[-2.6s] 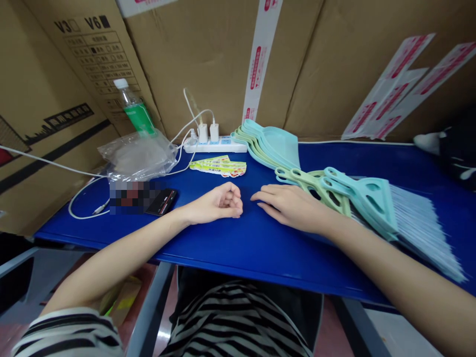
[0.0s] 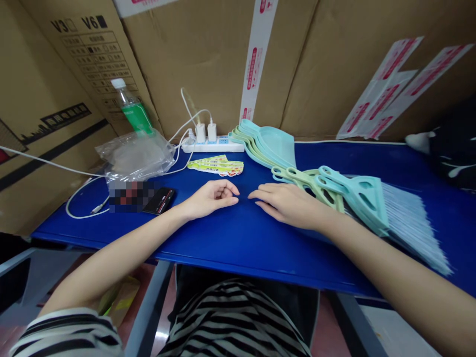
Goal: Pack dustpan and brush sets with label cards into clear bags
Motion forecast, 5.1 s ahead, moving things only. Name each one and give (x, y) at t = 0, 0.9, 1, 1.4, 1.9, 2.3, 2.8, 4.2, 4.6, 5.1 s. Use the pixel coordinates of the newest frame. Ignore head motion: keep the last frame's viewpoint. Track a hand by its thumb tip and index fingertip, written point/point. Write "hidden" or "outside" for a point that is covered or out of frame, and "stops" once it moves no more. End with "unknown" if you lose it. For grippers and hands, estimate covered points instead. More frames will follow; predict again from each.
left hand: (241, 203)/(237, 199) (243, 207)/(234, 192) (244, 205)/(235, 192) (242, 198)/(234, 190) (243, 203)/(235, 190) (241, 207)/(235, 193) (238, 200)/(241, 201) (223, 195)/(213, 205) (222, 194)/(215, 202) (221, 194)/(217, 198)
right hand: (257, 199)/(249, 203) (258, 200)/(249, 203) (258, 200)/(249, 203) (257, 200)/(249, 203) (258, 199)/(249, 202) (259, 198)/(251, 200) (259, 197)/(250, 199) (262, 195)/(272, 203) stops

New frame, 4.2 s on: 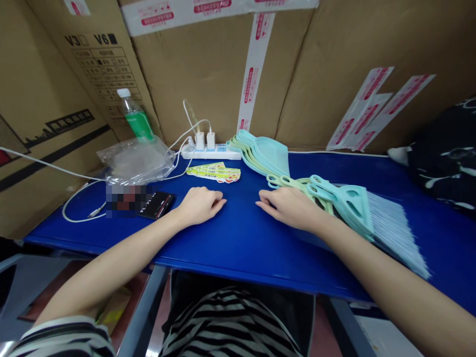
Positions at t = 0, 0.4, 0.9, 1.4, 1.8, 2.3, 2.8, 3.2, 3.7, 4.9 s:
light blue dustpan: (271, 153) (271, 153) (271, 153) (271, 153) (271, 153) (271, 153) (271, 153) (276, 150) (271, 135) (243, 218)
light blue hand brush: (361, 210) (361, 210) (361, 210) (361, 210) (361, 210) (361, 210) (371, 211) (374, 193) (375, 179) (243, 214)
left hand: (221, 201)/(211, 211) (220, 200)/(213, 208) (219, 200)/(215, 204) (219, 201)/(216, 202) (219, 201)/(214, 204) (218, 194)/(217, 198) (246, 178)/(257, 175) (264, 160)/(266, 165) (259, 151)/(258, 157) (199, 184)/(198, 194)
right hand: (258, 202)/(267, 210) (259, 200)/(269, 209) (261, 199)/(270, 208) (263, 190)/(271, 201) (264, 194)/(273, 205) (278, 180)/(277, 189) (327, 188)/(325, 186) (331, 179)/(324, 180) (320, 168)/(311, 166) (213, 203)/(209, 198)

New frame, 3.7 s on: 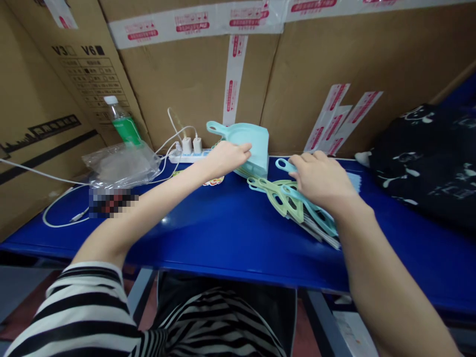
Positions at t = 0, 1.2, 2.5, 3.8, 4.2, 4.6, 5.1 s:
light blue dustpan: (248, 142) (223, 219) (226, 221) (228, 218) stops
light blue hand brush: (327, 180) (219, 214) stops
left hand: (238, 156)/(238, 162) (183, 187)/(182, 197) (191, 197)/(186, 205) (192, 203)/(181, 211) (191, 195)/(184, 204) (195, 205)/(187, 209) (194, 204)/(187, 209)
right hand: (290, 172)/(284, 170) (195, 205)/(193, 201) (222, 246)/(204, 207) (219, 238)/(205, 204) (218, 237)/(206, 207) (226, 185)/(215, 187) (222, 175)/(223, 184)

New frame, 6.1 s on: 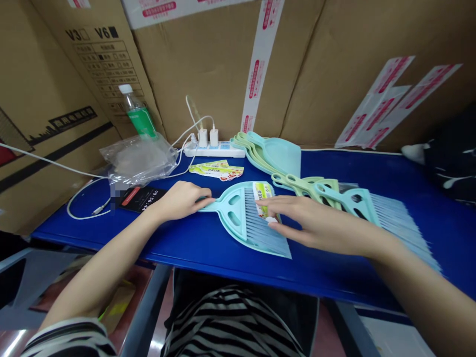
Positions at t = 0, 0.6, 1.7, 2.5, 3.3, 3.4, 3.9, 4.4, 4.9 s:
light blue dustpan: (253, 215) (251, 215) (252, 215) (253, 223) (254, 222) (254, 222) (265, 213) (264, 213) (264, 221)
light blue hand brush: (245, 212) (245, 213) (245, 213) (246, 219) (248, 218) (248, 217) (258, 207) (256, 208) (255, 215)
yellow-green label card: (266, 202) (267, 219) (265, 217) (270, 226) (272, 226) (273, 225) (283, 215) (282, 215) (277, 222)
clear plastic bag: (139, 160) (139, 160) (139, 160) (139, 160) (144, 173) (150, 178) (168, 193) (193, 203) (197, 206)
left hand: (214, 200)/(204, 205) (214, 200)/(205, 205) (212, 197)/(203, 205) (211, 193)/(205, 200) (190, 172)/(185, 181) (200, 183)/(192, 193) (208, 216)/(195, 221) (211, 241)/(212, 243) (207, 212)/(195, 218)
right hand: (266, 223)/(254, 223) (264, 248)/(247, 197) (272, 198)/(257, 193) (270, 187)/(259, 191) (275, 188)/(263, 190) (274, 188)/(260, 189) (286, 183)/(274, 187) (282, 184)/(275, 189) (282, 192)/(276, 196)

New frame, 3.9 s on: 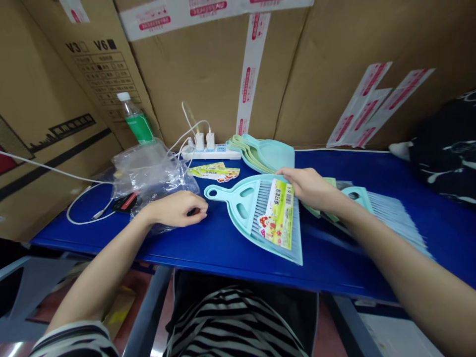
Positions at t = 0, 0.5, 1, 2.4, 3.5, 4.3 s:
light blue dustpan: (262, 212) (260, 213) (260, 220) (250, 217) (248, 222) (246, 219)
light blue hand brush: (254, 207) (252, 208) (252, 215) (244, 211) (240, 216) (240, 214)
yellow-green label card: (278, 213) (277, 214) (273, 220) (263, 218) (259, 223) (257, 222)
clear plastic bag: (167, 195) (192, 203) (195, 207) (198, 208) (202, 206) (204, 206)
left hand: (206, 216)/(193, 222) (209, 240)/(211, 242) (206, 213)/(193, 219) (215, 212)/(200, 219) (188, 182)/(192, 185) (179, 188)/(188, 180)
right hand: (280, 182)/(269, 187) (276, 184)/(270, 189) (277, 192)/(271, 196) (272, 189)/(266, 193) (266, 196)/(263, 199) (269, 194)/(263, 197)

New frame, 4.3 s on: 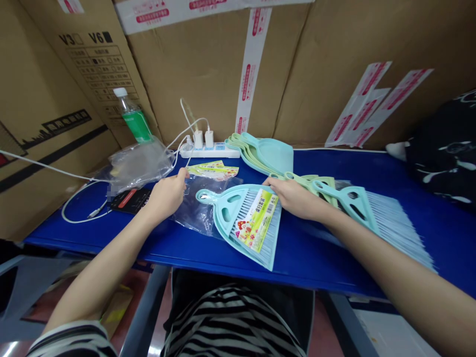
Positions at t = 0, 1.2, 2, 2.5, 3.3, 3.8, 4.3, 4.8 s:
light blue dustpan: (245, 218) (238, 219) (238, 216) (236, 211) (233, 208) (227, 205) stops
light blue hand brush: (238, 213) (232, 213) (231, 211) (229, 207) (226, 205) (221, 202) stops
yellow-green label card: (256, 221) (250, 221) (250, 219) (250, 212) (248, 209) (247, 207) stops
clear plastic bag: (202, 205) (208, 211) (210, 214) (212, 212) (215, 210) (220, 210) stops
left hand: (177, 186)/(186, 179) (192, 190)/(195, 183) (186, 194)/(192, 191) (186, 192)/(189, 193) (183, 191)/(188, 191) (178, 188)/(183, 187) stops
right hand: (267, 193)/(262, 196) (260, 188)/(258, 193) (259, 184)/(248, 185) (255, 196)/(246, 179) (251, 201)/(258, 171) (254, 201)/(256, 171) (251, 197)/(252, 193) (252, 201)/(241, 189)

